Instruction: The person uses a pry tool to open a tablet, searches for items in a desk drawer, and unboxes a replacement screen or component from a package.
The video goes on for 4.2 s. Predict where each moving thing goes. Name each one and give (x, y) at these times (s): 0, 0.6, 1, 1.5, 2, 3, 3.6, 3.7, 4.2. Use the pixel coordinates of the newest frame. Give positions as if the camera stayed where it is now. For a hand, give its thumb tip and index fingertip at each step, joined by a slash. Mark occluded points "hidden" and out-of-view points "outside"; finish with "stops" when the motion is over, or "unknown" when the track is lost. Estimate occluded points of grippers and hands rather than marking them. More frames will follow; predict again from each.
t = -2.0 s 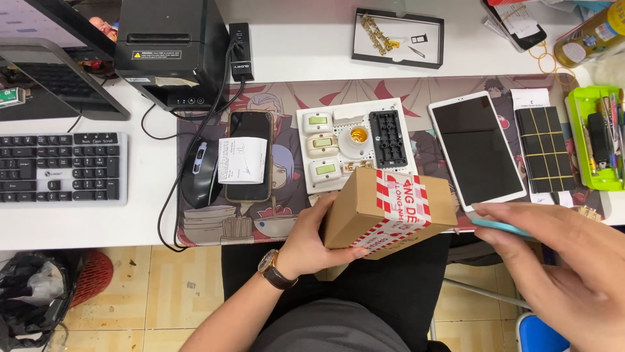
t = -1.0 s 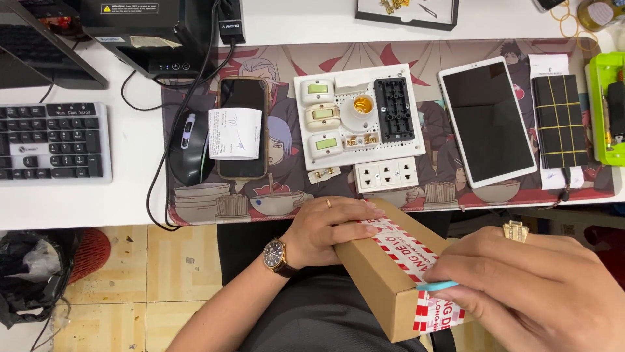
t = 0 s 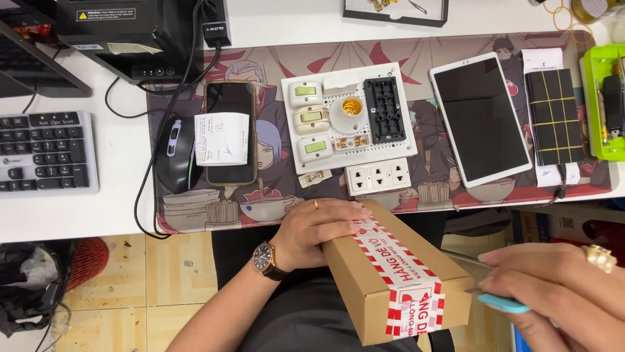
cardboard box with fragile tape: (395, 273) (394, 277) (390, 278) (384, 274) (361, 167) (384, 170) (363, 157) (359, 155) (336, 141)
light blue cutter tool: (500, 302) (469, 307) (454, 317) (387, 327) (575, 263) (443, 192) (379, 216) (373, 229) (455, 243)
left hand: (360, 252)/(353, 227) (360, 252)/(354, 231) (362, 254)/(354, 231) (363, 249)/(367, 233) (361, 225)/(349, 170) (375, 235)/(334, 180) (355, 224)/(327, 172) (350, 220)/(327, 168) (331, 187)/(319, 147)
right hand: (502, 297)/(483, 280) (485, 318)/(457, 293) (456, 346)/(441, 297) (394, 322)/(382, 302) (560, 264)/(542, 245) (425, 178)/(445, 177) (377, 205)/(377, 209) (369, 219)/(374, 223) (439, 239)/(477, 227)

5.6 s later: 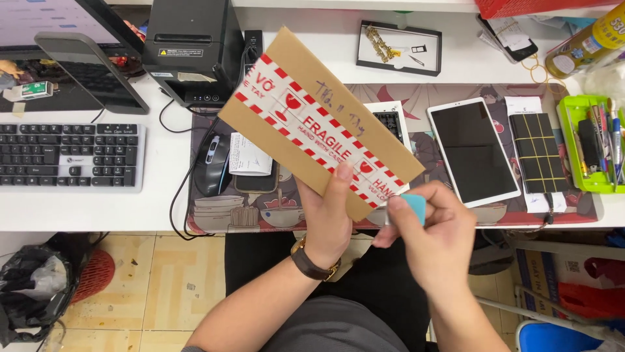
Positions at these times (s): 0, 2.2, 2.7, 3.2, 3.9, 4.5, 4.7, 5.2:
cardboard box with fragile tape: (320, 125) (302, 205) (235, 158) (279, 165) stops
banknotes: hidden hidden hidden (415, 259) (7, 238) outside hidden hidden
left hand: (343, 165)/(315, 137) (302, 239)/(298, 197) (234, 177)/(211, 143) (284, 187)/(263, 159) outside/(9, 234) outside outside outside

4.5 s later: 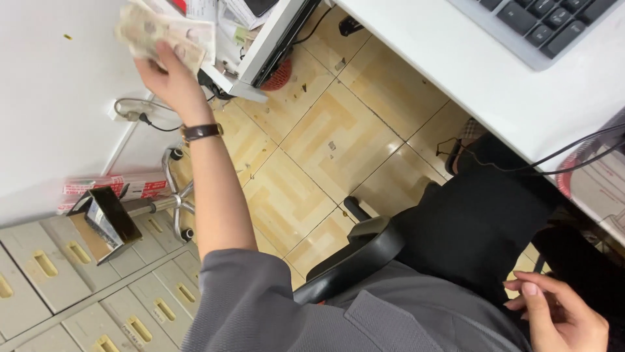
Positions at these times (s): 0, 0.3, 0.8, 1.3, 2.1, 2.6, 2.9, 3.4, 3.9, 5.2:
white desk drawer: (244, 49) (244, 49) (296, 14) hidden hidden hidden hidden hidden hidden hidden
left hand: (165, 44)/(155, 37) (158, 20)/(140, 7) (242, 13)/(221, 2) (417, 0)/outside outside outside outside outside outside/(613, 338) outside
right hand: (528, 280)/(516, 277) (517, 280)/(508, 274) (528, 305)/(518, 296) outside/(580, 334) outside outside outside outside outside outside

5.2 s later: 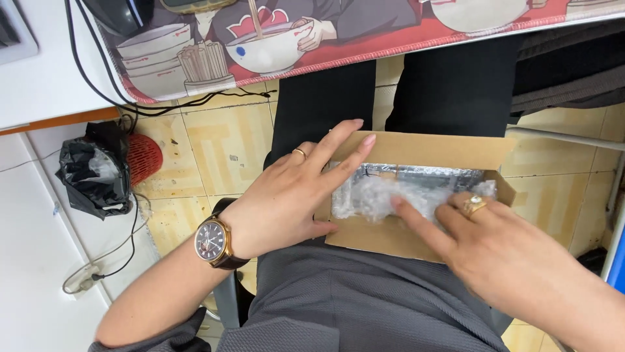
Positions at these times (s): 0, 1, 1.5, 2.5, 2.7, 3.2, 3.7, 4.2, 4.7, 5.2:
cardboard box with fragile tape: (415, 196) (424, 200) (431, 206) (416, 190) (414, 188) (401, 205) stops
large crumpled bubble wrap: (415, 198) (481, 231) (526, 225) (560, 230) (497, 264) (503, 265) (543, 266) (614, 323) (497, 211) (584, 256)
small bubble wrap strip: (342, 202) (342, 202) (342, 202) (342, 202) (342, 202) (341, 184) (352, 190) stops
bubble-wrapped phone screen marked S20+: (420, 176) (420, 176) (416, 201) (408, 259) (423, 268) (422, 278) (542, 174) hidden (432, 22) (450, 175)
flat white SVC-SEVT box: hidden hidden hidden (427, 227) (424, 230) (424, 240) (503, 133) (539, 72) outside outside
left hand: (329, 228)/(372, 139) (328, 214)/(368, 161) (345, 231)/(385, 166) (316, 212)/(361, 159) (313, 204)/(348, 152) (329, 195)/(351, 158) (364, 183)/(375, 117) (423, 273)/(483, 9) (187, 59)/outside unknown
right hand: (461, 238)/(400, 200) (467, 220)/(454, 172) (444, 242)/(454, 184) (456, 242)/(449, 227) (478, 239)/(466, 211) (479, 245)/(462, 214) (546, 188)/(523, 136) outside/(557, 40) (467, 83)/(558, 22) (488, 171)/(449, 156)

